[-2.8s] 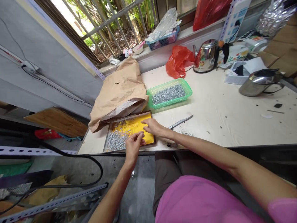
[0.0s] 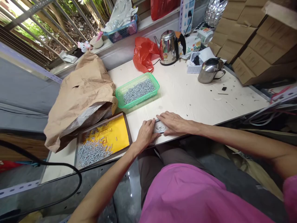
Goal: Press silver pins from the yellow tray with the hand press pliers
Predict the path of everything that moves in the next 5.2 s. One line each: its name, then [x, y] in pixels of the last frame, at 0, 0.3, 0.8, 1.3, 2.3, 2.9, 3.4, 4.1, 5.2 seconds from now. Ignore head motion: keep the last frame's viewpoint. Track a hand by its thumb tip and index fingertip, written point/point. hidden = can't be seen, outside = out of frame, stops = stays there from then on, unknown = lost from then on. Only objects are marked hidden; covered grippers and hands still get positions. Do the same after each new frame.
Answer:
silver hand press pliers: [158, 128] [159, 126] [153, 125] [152, 125] [151, 131] [153, 130] [153, 131] [159, 126] [152, 126]
left hand: [159, 133]/[157, 120] [160, 130]/[158, 124] [162, 134]/[164, 127] [168, 153]/[168, 147] [145, 137]/[143, 141] [150, 138]/[147, 144] [151, 140]/[147, 146] [161, 130]/[160, 124] [155, 156]/[158, 151]
right hand: [164, 133]/[157, 119] [164, 128]/[163, 123] [164, 121]/[164, 119] [147, 140]/[150, 140] [163, 133]/[163, 133] [163, 132]/[163, 133] [163, 134]/[157, 120] [164, 127]/[163, 123] [146, 144]/[149, 144]

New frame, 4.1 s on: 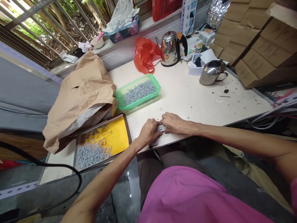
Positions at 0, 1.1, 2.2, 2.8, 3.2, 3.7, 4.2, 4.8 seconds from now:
silver hand press pliers: [160, 128] [153, 128] [147, 134] [147, 134] [153, 134] stops
small silver pin: hidden hidden [109, 140] [122, 147] [144, 139] [150, 141] stops
left hand: [161, 132]/[160, 126] [155, 160]/[159, 155] [113, 139]/[112, 139] [124, 150]/[125, 146] [146, 140]/[146, 141] [152, 141]/[150, 146] stops
right hand: [165, 130]/[164, 125] [147, 146]/[149, 146] [109, 139]/[111, 139] [128, 137]/[125, 135] [164, 135]/[165, 137] [165, 133]/[166, 136] [166, 138]/[157, 120] [165, 135]/[158, 123]

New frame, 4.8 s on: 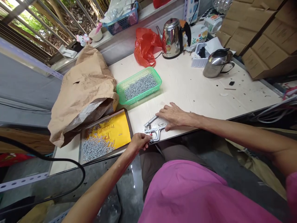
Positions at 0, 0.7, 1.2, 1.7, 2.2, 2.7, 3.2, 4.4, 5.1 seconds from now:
silver hand press pliers: [155, 128] [162, 122] [161, 124] [154, 127] [152, 127] [151, 128] [152, 129] [156, 129] [155, 129]
left hand: [154, 136]/[150, 142] [164, 129]/[162, 114] [164, 125]/[163, 122] [168, 134]/[174, 127] [129, 142]/[132, 136] [121, 137]/[123, 138] [119, 138]/[121, 139] [153, 137]/[149, 141] [149, 134]/[148, 137]
right hand: [166, 130]/[159, 118] [169, 129]/[164, 115] [166, 122]/[167, 120] [159, 112]/[159, 112] [145, 137]/[148, 137] [146, 139]/[147, 140] [129, 97]/[127, 97] [168, 134]/[160, 116] [167, 130]/[164, 122]

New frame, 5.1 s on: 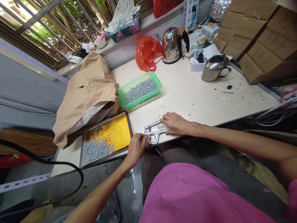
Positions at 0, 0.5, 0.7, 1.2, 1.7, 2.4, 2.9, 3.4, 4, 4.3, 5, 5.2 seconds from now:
silver hand press pliers: [155, 131] [162, 127] [161, 126] [155, 128] [155, 129] [151, 135] [156, 129] stops
left hand: [149, 136]/[148, 139] [162, 133]/[162, 125] [163, 129]/[161, 128] [166, 136]/[168, 134] [163, 160]/[169, 154] [104, 140]/[107, 143] [151, 137]/[152, 139] [154, 135]/[153, 140] [154, 138]/[152, 142] [155, 138]/[149, 144] [156, 138]/[152, 142] [157, 138]/[152, 143]
right hand: [167, 132]/[164, 124] [167, 132]/[166, 124] [165, 128]/[167, 127] [165, 118]/[166, 117] [151, 143]/[154, 142] [137, 106]/[134, 103] [166, 130]/[168, 131] [166, 129]/[168, 131] [168, 129]/[167, 131] [169, 129]/[167, 131] [166, 132]/[162, 122] [166, 132]/[161, 115]

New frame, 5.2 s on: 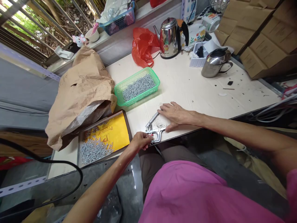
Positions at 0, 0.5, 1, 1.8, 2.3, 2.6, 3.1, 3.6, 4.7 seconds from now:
silver hand press pliers: [155, 128] [155, 128] [163, 124] [155, 128] [154, 128] [152, 130] [152, 136] [152, 136] [156, 127]
left hand: [156, 137]/[151, 142] [153, 137]/[149, 144] [165, 129]/[163, 117] [170, 136]/[171, 128] [176, 142]/[175, 133] [163, 158]/[166, 153] [101, 128]/[102, 131] [104, 133]/[106, 134] [153, 134]/[151, 138]
right hand: [166, 131]/[159, 113] [168, 129]/[164, 118] [169, 128]/[165, 118] [166, 119]/[165, 116] [152, 137]/[153, 138] [144, 141]/[145, 142] [136, 96]/[133, 89] [161, 118]/[159, 117] [168, 127]/[169, 128]

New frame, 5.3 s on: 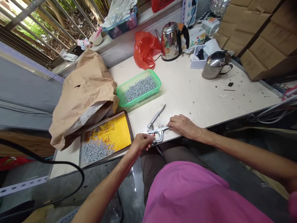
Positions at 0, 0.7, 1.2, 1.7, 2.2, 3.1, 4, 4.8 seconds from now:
silver hand press pliers: [158, 128] [158, 127] [157, 128] [164, 122] [162, 123] hidden [152, 133] [155, 132]
left hand: [158, 137]/[154, 142] [157, 137]/[152, 144] [153, 136]/[152, 142] [165, 129]/[164, 119] [164, 128]/[164, 122] [180, 144]/[176, 134] [111, 129]/[112, 131] [119, 131]/[121, 131]
right hand: [170, 127]/[171, 129] [169, 130]/[160, 114] [168, 127]/[168, 120] stops

